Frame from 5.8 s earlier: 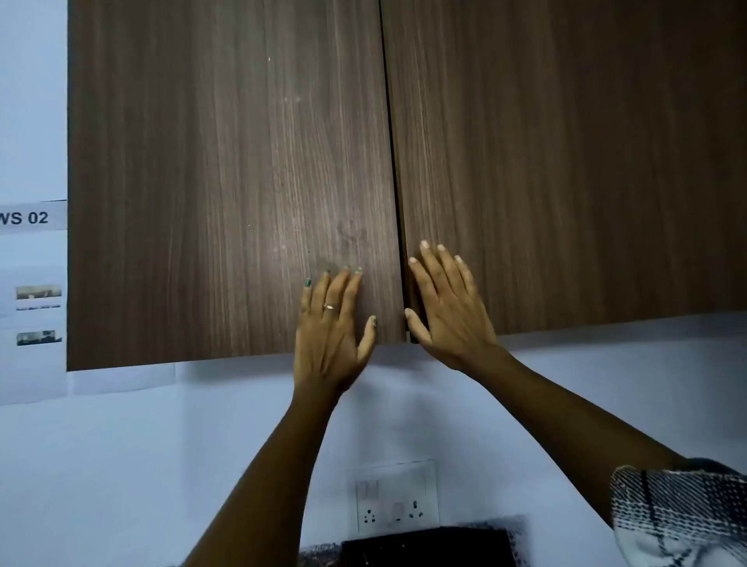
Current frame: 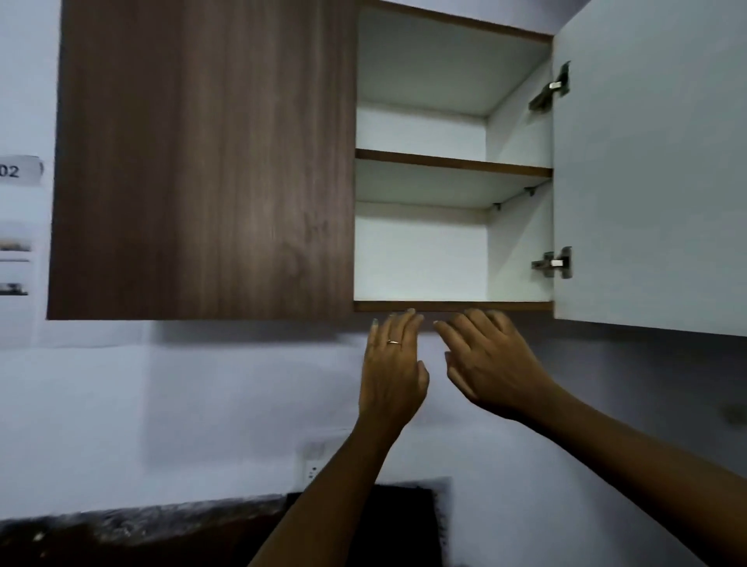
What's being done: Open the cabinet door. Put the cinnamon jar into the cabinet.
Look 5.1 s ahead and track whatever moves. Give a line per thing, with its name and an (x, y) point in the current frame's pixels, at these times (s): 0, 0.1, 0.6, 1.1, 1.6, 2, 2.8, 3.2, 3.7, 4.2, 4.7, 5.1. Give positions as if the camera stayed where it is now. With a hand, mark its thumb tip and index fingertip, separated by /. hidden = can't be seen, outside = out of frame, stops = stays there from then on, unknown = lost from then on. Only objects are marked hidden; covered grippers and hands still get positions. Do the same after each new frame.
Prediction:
wood-grain cabinet door: (208, 152) (208, 152) (177, 164) (174, 184) (165, 131) (103, 52) hidden outside outside outside hidden hidden
left hand: (422, 363)/(418, 319) (372, 360)/(373, 311) (306, 333)/(318, 296) (329, 320)/(338, 293) (320, 341)/(328, 296) (290, 333)/(272, 275) outside outside outside outside outside outside
right hand: (449, 354)/(449, 328) (410, 340)/(412, 318) (329, 273)/(350, 260) (337, 269)/(347, 270) (329, 267)/(338, 257) (277, 257)/(297, 238) unknown

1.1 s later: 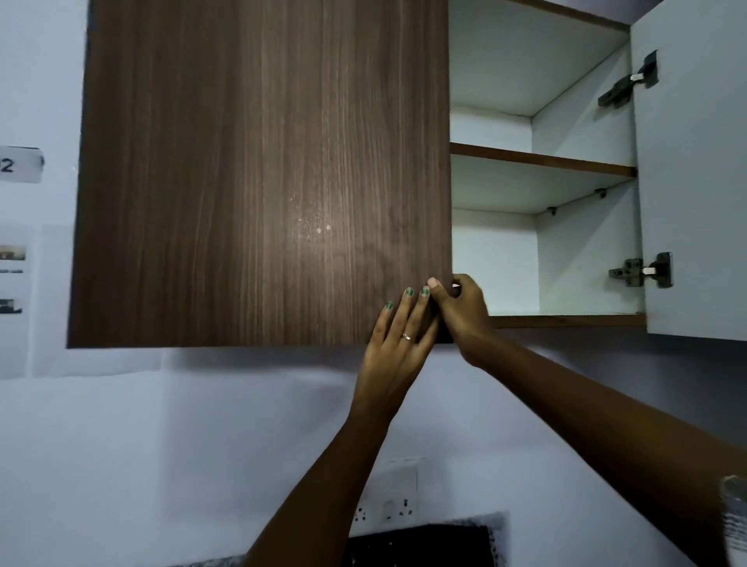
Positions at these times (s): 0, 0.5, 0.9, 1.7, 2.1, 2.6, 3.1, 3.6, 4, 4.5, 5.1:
wood-grain cabinet door: (266, 164) (337, 60) outside hidden hidden hidden hidden hidden hidden hidden hidden
left hand: (418, 338)/(435, 305) (455, 370)/(470, 311) (488, 369)/(464, 284) unknown
right hand: (433, 277)/(437, 277) (475, 273)/(477, 260) (492, 257)/(497, 231) unknown

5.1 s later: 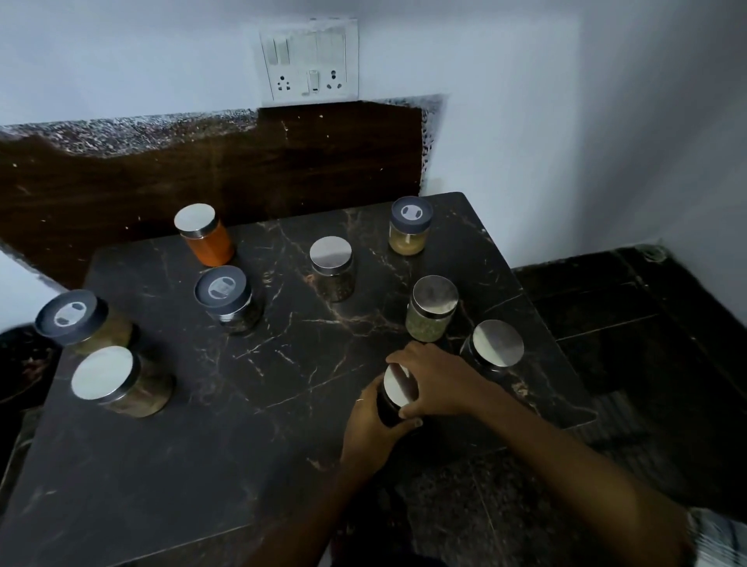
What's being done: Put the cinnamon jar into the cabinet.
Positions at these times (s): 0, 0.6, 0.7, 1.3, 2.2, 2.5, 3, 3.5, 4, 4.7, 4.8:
glass cinnamon jar with silver lid: (399, 394) (394, 365) (389, 352) (371, 284) (360, 251) (361, 243) (351, 230) (308, 166) hidden hidden hidden
left hand: (424, 424)/(391, 373) (430, 398)/(392, 352) (424, 387)/(389, 336) (399, 322)/(365, 265) (376, 298)/(364, 247) (380, 296)/(363, 246) (380, 299)/(344, 224) (346, 238)/(303, 175) outside unknown
right hand: (397, 412)/(386, 354) (379, 376)/(373, 325) (379, 367)/(361, 313) (338, 276)/(324, 243) (310, 211)/(295, 178) (301, 195)/(310, 164) (291, 170)/(334, 157) outside/(295, 15) outside unknown

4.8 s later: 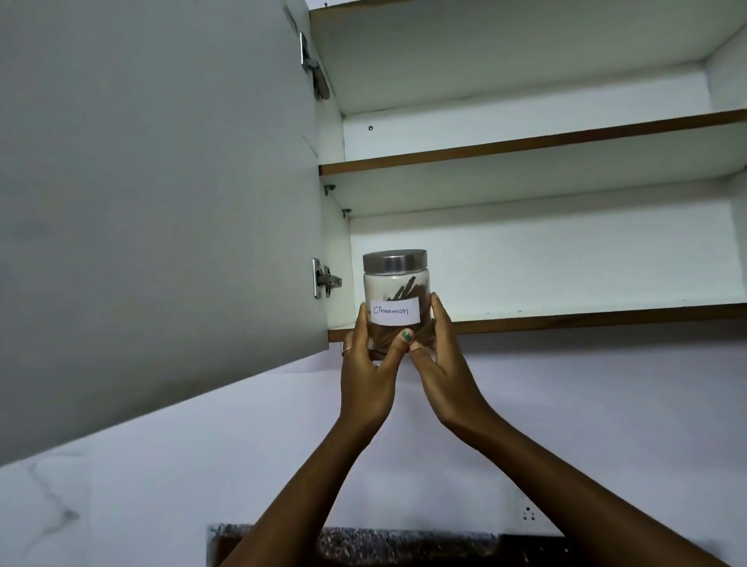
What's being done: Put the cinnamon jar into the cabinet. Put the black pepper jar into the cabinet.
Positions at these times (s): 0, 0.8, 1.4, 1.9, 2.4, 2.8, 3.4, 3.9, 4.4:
glass cinnamon jar with silver lid: (397, 303) (369, 293) (361, 293) (363, 308) stops
left hand: (407, 329)/(375, 294) (366, 311)/(333, 297) (368, 326)/(331, 304) (373, 341)/(344, 313) (472, 432)/(458, 389) outside/(616, 547) outside unknown
right hand: (408, 337)/(430, 289) (381, 314)/(396, 285) (378, 328)/(381, 300) (395, 355)/(387, 323) (503, 414)/(486, 388) (687, 562)/(638, 526) outside unknown

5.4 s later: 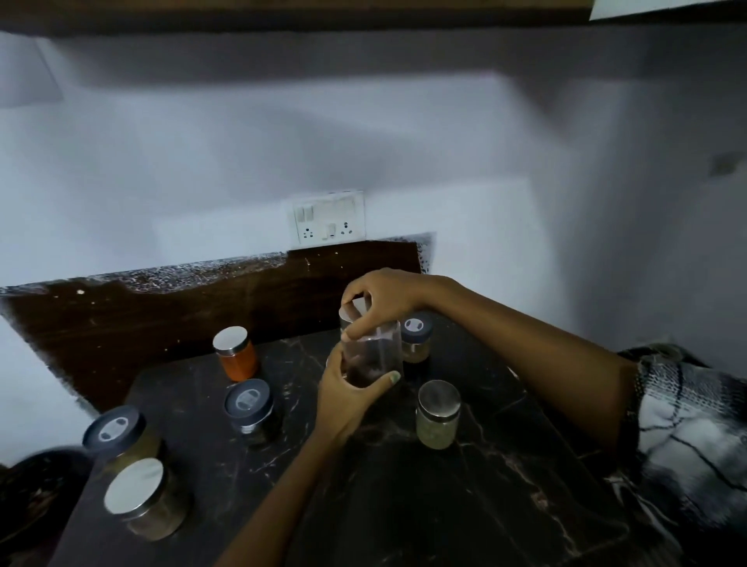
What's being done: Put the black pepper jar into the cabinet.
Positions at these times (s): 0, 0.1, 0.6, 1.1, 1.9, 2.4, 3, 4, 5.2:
glass black pepper jar with silver lid: (372, 344) (360, 336) (339, 320) (339, 294) (335, 290) (338, 290) (259, 153) outside outside
left hand: (397, 377)/(360, 337) (383, 370)/(357, 332) (356, 347)/(337, 310) (355, 331)/(324, 297) (355, 323)/(327, 291) (359, 320)/(316, 285) (295, 205)/(238, 160) outside outside
right hand: (343, 332)/(341, 309) (337, 328)/(324, 300) (305, 295)/(314, 284) (295, 259)/(322, 247) (316, 260)/(322, 241) (310, 252)/(327, 244) (296, 151)/(275, 148) outside outside

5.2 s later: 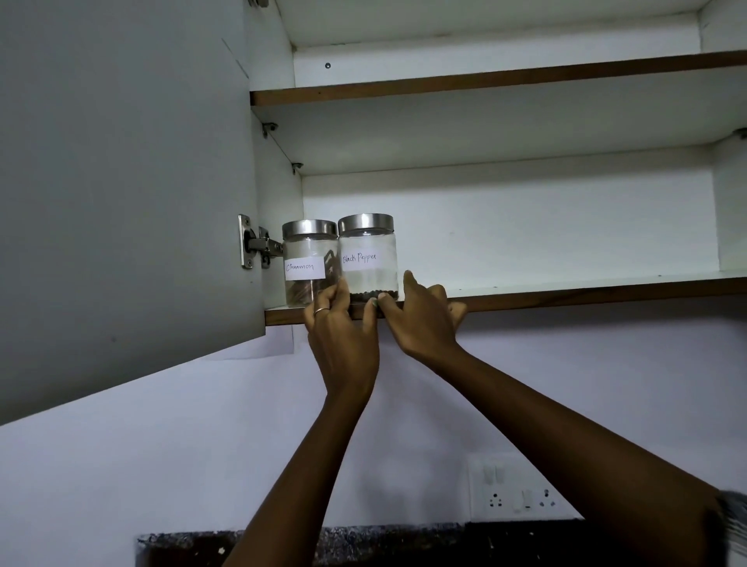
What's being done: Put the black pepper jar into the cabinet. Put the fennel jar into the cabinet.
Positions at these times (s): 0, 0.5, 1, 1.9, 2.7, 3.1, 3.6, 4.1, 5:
left hand: (369, 299)/(339, 274) (436, 402)/(431, 374) outside outside outside outside outside outside outside
right hand: (387, 289)/(397, 292) (458, 385)/(448, 361) outside outside outside outside outside outside outside

